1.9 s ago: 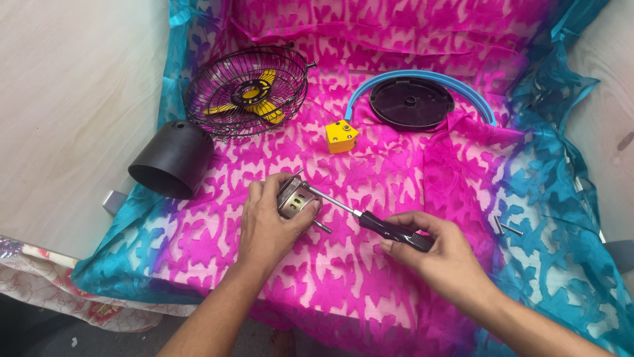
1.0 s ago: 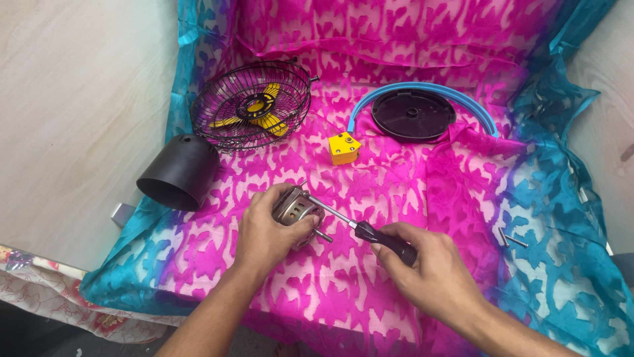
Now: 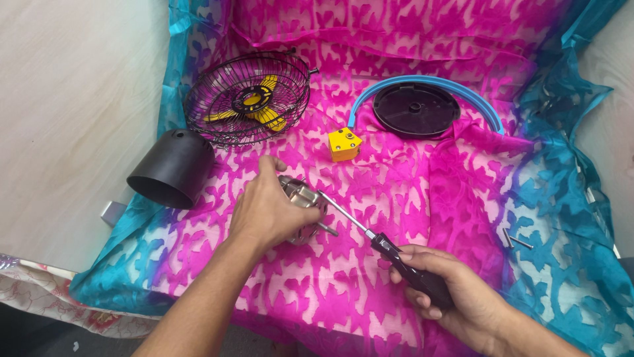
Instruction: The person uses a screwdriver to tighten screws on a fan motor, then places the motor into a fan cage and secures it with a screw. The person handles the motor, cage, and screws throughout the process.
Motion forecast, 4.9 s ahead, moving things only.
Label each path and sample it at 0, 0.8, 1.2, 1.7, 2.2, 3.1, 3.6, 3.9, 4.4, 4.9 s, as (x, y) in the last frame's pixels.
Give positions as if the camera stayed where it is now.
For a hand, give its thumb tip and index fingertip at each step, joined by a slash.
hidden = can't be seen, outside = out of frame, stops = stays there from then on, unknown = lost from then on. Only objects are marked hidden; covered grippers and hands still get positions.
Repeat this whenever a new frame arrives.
metal fan motor: (300, 202) (296, 206) (303, 204) (302, 205) (304, 204) (312, 201) (299, 195) (301, 204) (306, 215) (305, 215)
black-handled screwdriver: (382, 245) (382, 237) (375, 236) (374, 233) (374, 230) (377, 231) (397, 235) (390, 238) (382, 249) (378, 249)
left hand: (317, 215)/(277, 167) (310, 225)/(279, 180) (316, 225)/(292, 179) (311, 229)/(296, 184) (312, 229)/(298, 185) (325, 218)/(294, 178) (309, 212)/(271, 168) (309, 226)/(275, 182) (316, 241)/(297, 186) (314, 243)/(302, 189)
right hand: (407, 253)/(395, 259) (399, 254)/(387, 256) (387, 257)/(381, 245) (391, 261)/(388, 228) (389, 253)/(387, 227) (387, 255)/(381, 237) (409, 264)/(406, 242) (400, 265)/(400, 246) (388, 273)/(389, 252) (383, 275)/(383, 252)

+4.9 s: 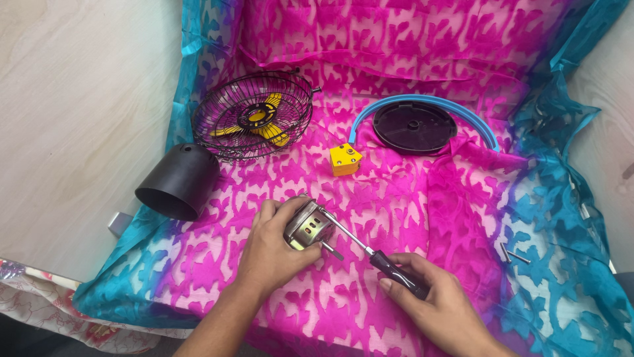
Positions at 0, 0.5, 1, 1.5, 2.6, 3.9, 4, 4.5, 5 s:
black-handled screwdriver: (379, 260) (380, 254) (380, 255) (382, 251) (386, 248) (386, 247) (388, 249) (388, 243) (388, 250)
right hand: (384, 286)/(384, 263) (397, 281)/(397, 251) (397, 289)/(395, 273) (395, 284)/(398, 266) (404, 250)/(402, 262) (405, 250)/(399, 263) (415, 248)/(405, 264) (408, 269)/(411, 239) (417, 253)/(409, 263)

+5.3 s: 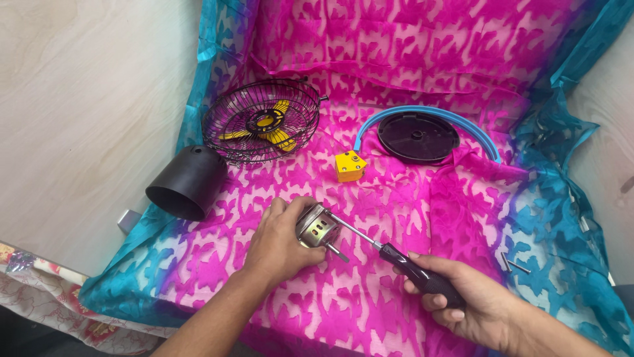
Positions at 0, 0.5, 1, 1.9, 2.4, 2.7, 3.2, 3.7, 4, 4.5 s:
metal fan motor: (317, 227) (317, 225) (316, 225) (315, 227) (315, 223) (304, 216) (317, 214) (320, 223) (325, 223) (327, 221)
black-handled screwdriver: (391, 255) (394, 253) (385, 255) (390, 250) (408, 250) (435, 248) (438, 252) (382, 243) stops
left hand: (319, 256)/(312, 205) (321, 253)/(313, 201) (321, 254)/(313, 200) (321, 256)/(313, 202) (320, 253)/(308, 201) (314, 232)/(283, 200) (310, 208)/(313, 214) (314, 211)/(322, 222) (313, 211)/(323, 223) (319, 208)/(331, 224)
right hand: (422, 258)/(412, 275) (412, 261)/(403, 265) (391, 274)/(388, 259) (400, 253)/(406, 267) (415, 263)/(417, 261) (438, 259)/(445, 262) (443, 262)/(454, 255) (324, 210)/(327, 194) (332, 209)/(333, 201) (329, 209)/(335, 197)

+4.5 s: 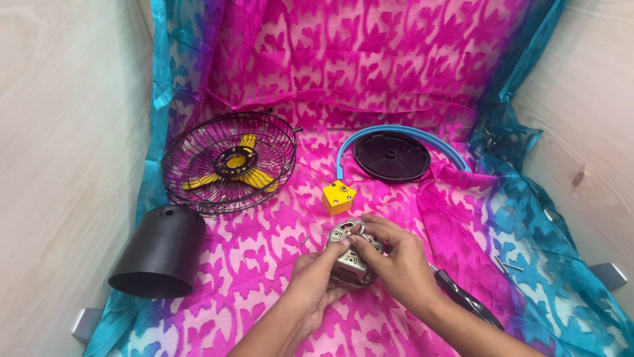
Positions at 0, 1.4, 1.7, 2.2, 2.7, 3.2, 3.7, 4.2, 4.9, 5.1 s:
metal fan motor: (353, 254) (363, 243) (365, 242) (361, 238) stops
left hand: (343, 243)/(352, 256) (353, 237)/(345, 248) (352, 237)/(341, 247) (348, 232)/(350, 256) (340, 228)/(348, 253) (343, 224)/(353, 254) (347, 226)/(351, 255) (343, 227)/(351, 253) stops
right hand: (356, 242)/(355, 227) (366, 277)/(377, 214) (363, 277)/(378, 215) (363, 267)/(372, 217) (362, 264)/(375, 216) (363, 259)/(377, 215) (366, 258)/(379, 208) (362, 257)/(374, 210) (358, 259)/(373, 209) (358, 262)/(372, 208)

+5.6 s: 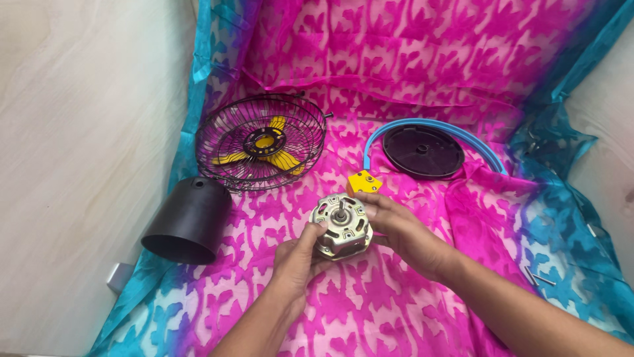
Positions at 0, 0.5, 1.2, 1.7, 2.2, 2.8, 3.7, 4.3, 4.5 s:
metal fan motor: (341, 226) (308, 220) (313, 225) (308, 221) (337, 223) (350, 222) (344, 226) (346, 229) (350, 227)
black wire fan cage with ring hub: (265, 142) (265, 142) (262, 142) (275, 141) (331, 144) (353, 204) (346, 218) (347, 220) (355, 217)
left hand: (322, 224)/(333, 238) (289, 224)/(304, 235) (298, 229)/(294, 219) (291, 224)/(301, 227) (321, 223)/(324, 220) (332, 223)/(323, 211) (330, 231)/(326, 203) (324, 218)/(337, 206) (362, 249)/(331, 203)
right hand: (369, 211)/(355, 196) (319, 154)/(319, 170) (309, 157)/(305, 162) (325, 155)/(317, 156) (415, 174)/(399, 175) (454, 217)/(429, 222) (441, 232)/(418, 236) (442, 233)/(423, 237) (451, 240)/(430, 240)

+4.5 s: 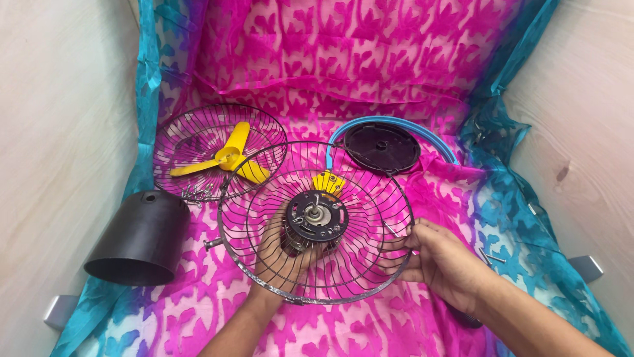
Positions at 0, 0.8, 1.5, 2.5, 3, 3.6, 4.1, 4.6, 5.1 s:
left hand: (326, 247)/(292, 205) (325, 251)/(298, 211) (328, 252)/(302, 211) (327, 252)/(303, 209) (321, 247)/(303, 209) (321, 244)/(306, 213) (330, 249)/(309, 213) (287, 222)/(302, 211) (337, 250)/(314, 216)
right hand: (408, 230)/(389, 231) (408, 238)/(399, 238) (312, 258)/(325, 200) (311, 258)/(333, 201) (310, 259)/(334, 195) (309, 261)/(330, 194) (308, 259)/(331, 194) (307, 260)/(334, 194) (392, 174)/(403, 163)

